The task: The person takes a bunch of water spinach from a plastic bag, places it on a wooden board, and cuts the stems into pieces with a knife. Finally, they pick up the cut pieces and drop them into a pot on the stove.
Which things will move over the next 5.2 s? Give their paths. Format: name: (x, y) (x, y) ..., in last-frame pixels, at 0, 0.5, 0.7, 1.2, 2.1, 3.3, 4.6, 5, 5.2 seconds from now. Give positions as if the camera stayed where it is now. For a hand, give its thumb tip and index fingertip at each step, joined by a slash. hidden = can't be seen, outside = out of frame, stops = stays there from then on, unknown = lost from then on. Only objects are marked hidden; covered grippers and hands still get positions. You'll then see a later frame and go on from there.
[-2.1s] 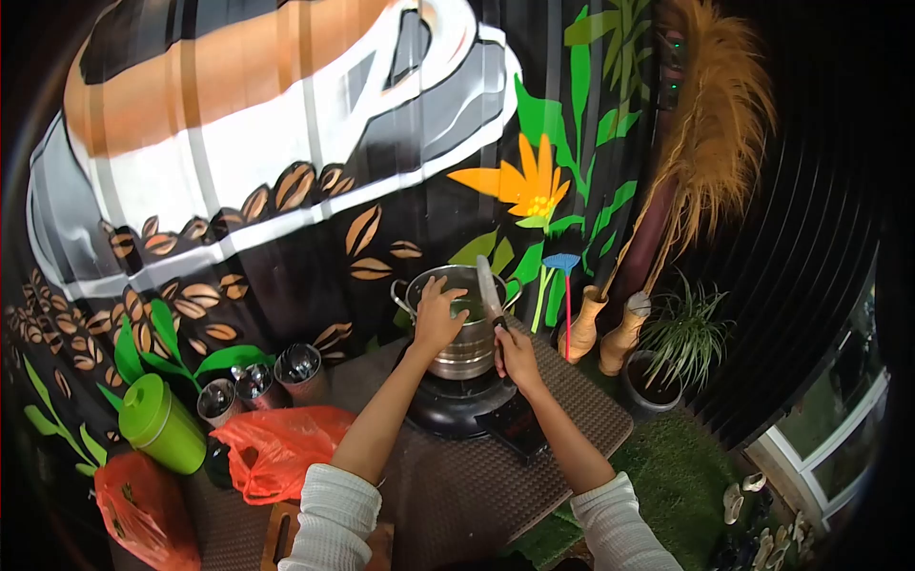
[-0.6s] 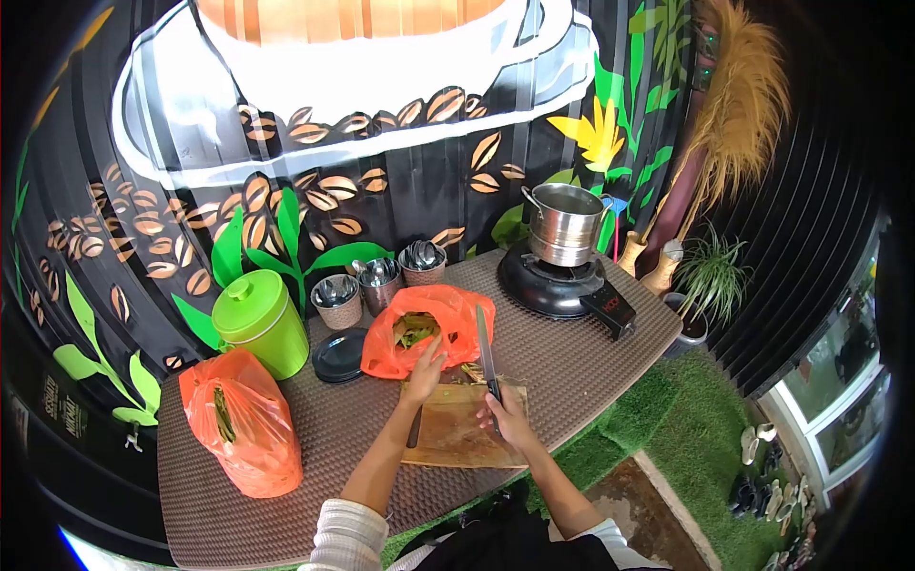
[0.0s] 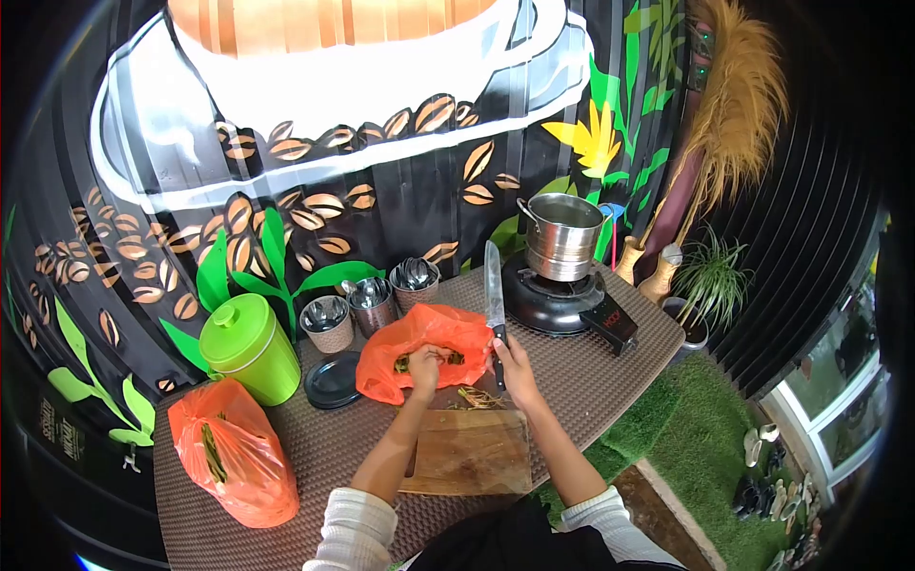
kitchen knife with black handle: (496, 314) (499, 334) (493, 333) (497, 324) (508, 333) (520, 332) (492, 366) (500, 388) (507, 393)
bunch of water spinach: (424, 353) (436, 350) (414, 352) (421, 352) (422, 356) (443, 354) (429, 359) (430, 392) (424, 418)
left hand: (434, 351)/(443, 345) (438, 327)/(436, 314) (447, 343)/(445, 320) (448, 348)/(444, 331) (444, 344)/(445, 328) (423, 347)/(426, 333) (443, 363)/(438, 337) (458, 344)/(450, 333) (467, 369)/(458, 365)
right hand: (497, 335)/(488, 342) (505, 360)/(497, 364) (504, 358)/(495, 362) (504, 350)/(496, 352) (514, 356)/(504, 360) (522, 356)/(512, 358) (496, 391)/(492, 393) (503, 412)/(499, 407) (509, 418)/(504, 414)

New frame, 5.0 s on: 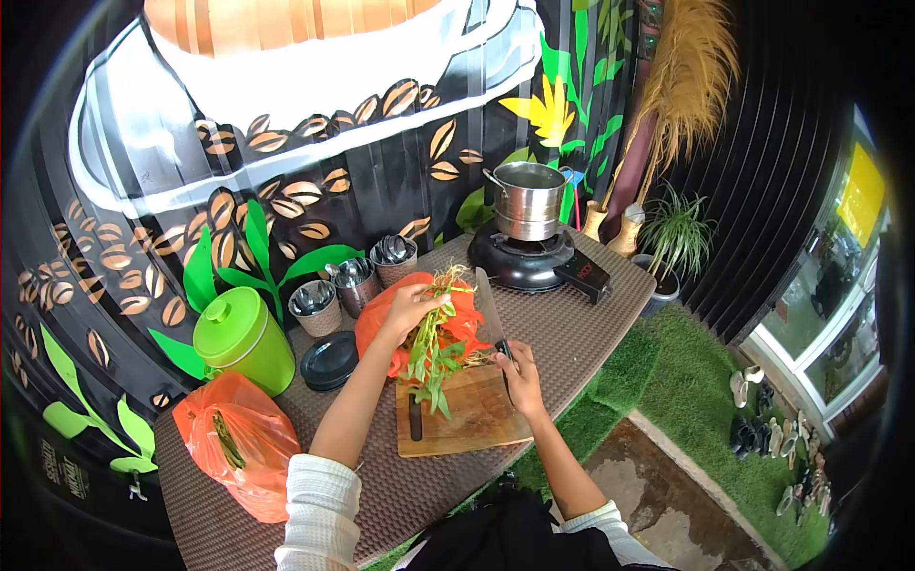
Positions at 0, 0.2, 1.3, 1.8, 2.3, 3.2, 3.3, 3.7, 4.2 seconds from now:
kitchen knife with black handle: (495, 331) (502, 334) (510, 421) (509, 422) (505, 409) (526, 420) (523, 424) (509, 434) (498, 432)
bunch of water spinach: (432, 343) (432, 364) (442, 412) (442, 412) (436, 417) (385, 407) (375, 408) stops
single water spinach stem: hidden hidden hidden hidden hidden (476, 395) (476, 395) (482, 390) (450, 389)
left hand: (451, 295)/(441, 289) (464, 313)/(454, 314) (429, 359)/(414, 322) (459, 387)/(448, 370) (452, 398)/(449, 390) (408, 386)/(407, 376) (430, 384)/(434, 375) (468, 388)/(471, 385) (454, 389)/(449, 391)
right hand: (501, 353)/(496, 351) (508, 356)/(502, 355) (518, 442)/(515, 446) (509, 443)/(511, 449) (507, 432)/(508, 437) (533, 438)/(532, 447) (530, 442)/(527, 450) (520, 452)/(524, 459) (522, 438)/(526, 428)

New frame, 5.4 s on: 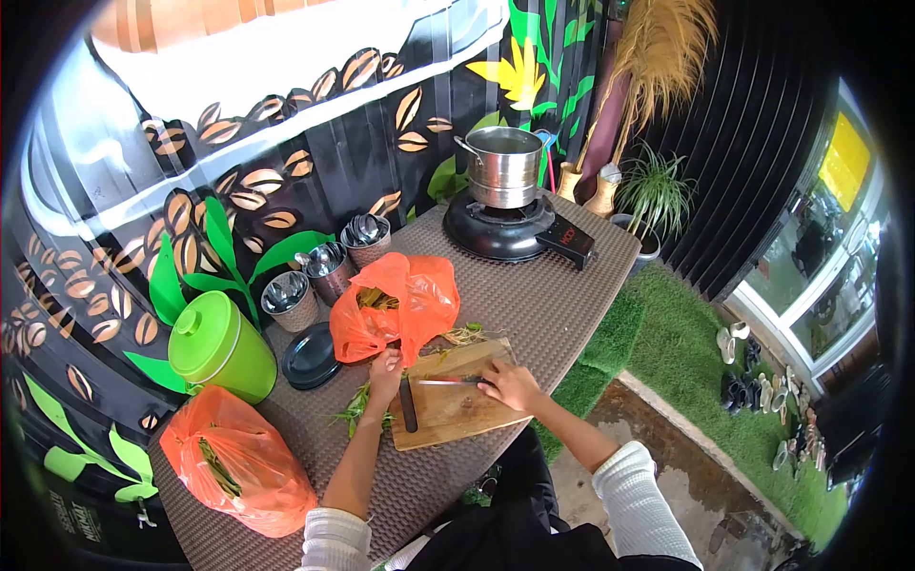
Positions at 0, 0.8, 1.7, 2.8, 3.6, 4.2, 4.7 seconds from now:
kitchen knife with black handle: (457, 381) (478, 379) (490, 411) (472, 395) (497, 357) (519, 368) (513, 389)
single water spinach stem: (392, 357) (417, 363) (455, 412) (454, 413) (438, 401) (453, 405) (470, 394)
left hand: (403, 355)/(401, 351) (420, 363)/(418, 361) (458, 412)/(458, 407) (456, 413)/(454, 408) (439, 403)/(436, 399) (452, 405)/(450, 400) (469, 396)/(469, 388)
right hand: (481, 385)/(485, 375) (499, 383)/(507, 374) (506, 435)/(512, 425) (490, 410)/(496, 401) (511, 359)/(517, 354) (527, 370)/(537, 377) (522, 408)/(520, 411)

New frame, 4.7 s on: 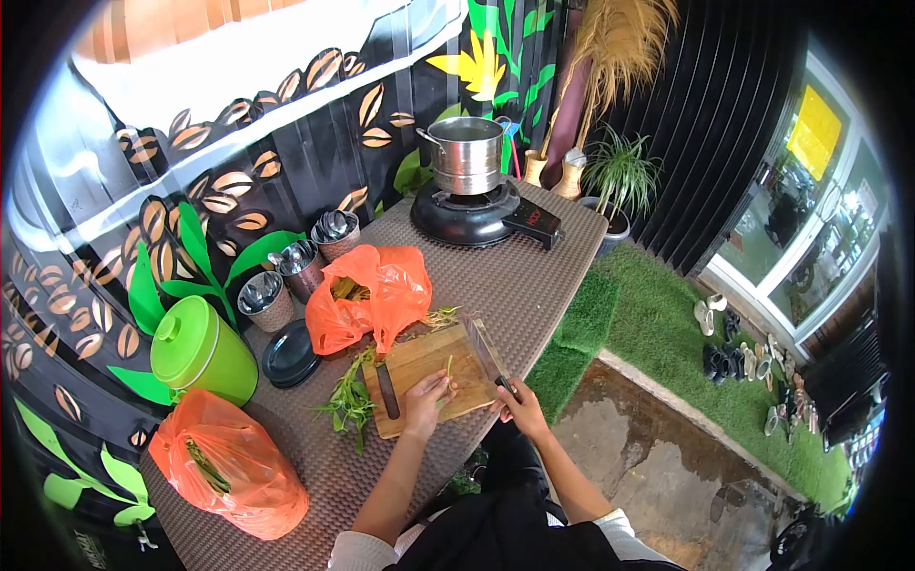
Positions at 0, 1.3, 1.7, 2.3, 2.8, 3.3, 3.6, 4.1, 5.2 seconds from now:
kitchen knife with black handle: (490, 365) (449, 376) (468, 381) (447, 372) (458, 373) (456, 368) (455, 370) (458, 364) (454, 372)
single water spinach stem: (448, 374) (451, 383) (426, 383) (442, 386) (429, 384) (436, 381) (438, 374) (450, 386) (450, 386)
left hand: (447, 376)/(447, 369) (443, 380)/(443, 377) (431, 373)/(428, 374) (442, 379)/(438, 378) (434, 380)/(431, 378) (445, 376)/(446, 374) (442, 374)/(442, 369) (448, 382)/(447, 375) (447, 387)/(449, 379)
right hand: (501, 383)/(500, 387) (465, 397)/(461, 381) (478, 396)/(479, 379) (462, 394)/(463, 374) (471, 382)/(462, 388) (469, 376)/(458, 382) (470, 383)/(460, 387) (477, 379)/(462, 377) (474, 385)/(461, 379)

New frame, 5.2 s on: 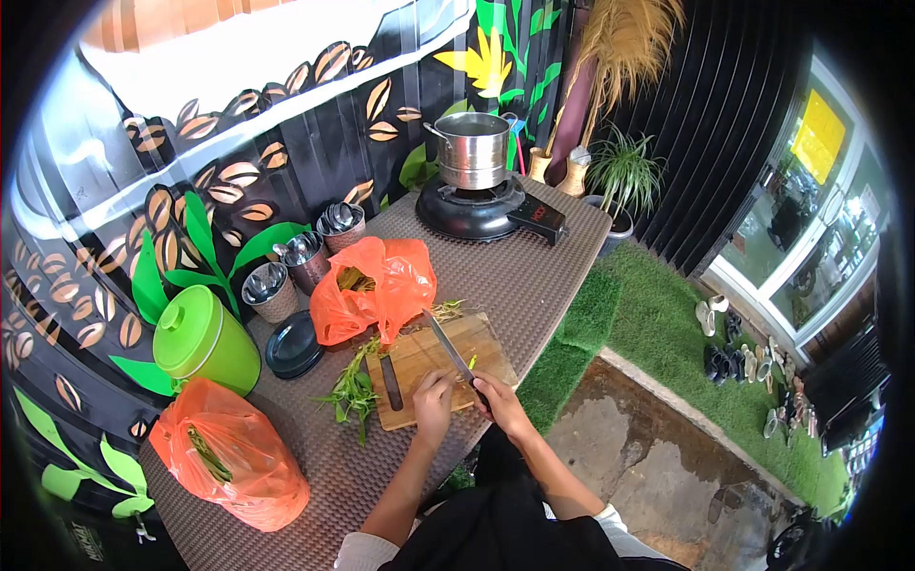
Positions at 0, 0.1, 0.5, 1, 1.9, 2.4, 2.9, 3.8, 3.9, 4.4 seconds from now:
left hand: (451, 378)/(454, 370) (451, 377)/(454, 370) (453, 370)/(457, 368) (451, 363)/(456, 361) (446, 358)/(453, 354) (452, 364)/(457, 361) stops

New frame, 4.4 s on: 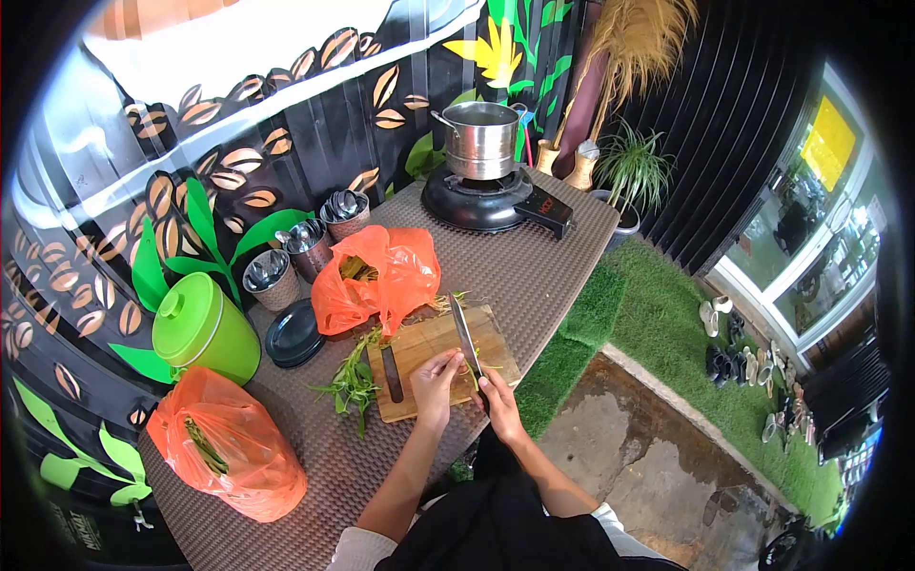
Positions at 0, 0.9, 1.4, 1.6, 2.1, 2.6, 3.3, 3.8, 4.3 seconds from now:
single water spinach stem: (466, 367) (469, 370) (472, 362) (470, 361) (455, 369) (456, 356) (457, 373) (427, 361) (435, 357)
left hand: (458, 354)/(455, 347) (459, 356)/(456, 349) (459, 357)/(461, 351) (460, 355)/(461, 349) (459, 353)/(462, 350) (457, 358)/(464, 358) (463, 366)/(460, 365) (420, 366)/(412, 366) (447, 356)/(441, 361)
right hand: (480, 375)/(471, 358) (479, 376)/(470, 360) (481, 374)/(474, 360) (482, 373)/(474, 361) (479, 375)/(473, 360) (477, 378)/(473, 363) (475, 374)/(472, 362) (466, 358)/(465, 354) (495, 369)/(491, 370)

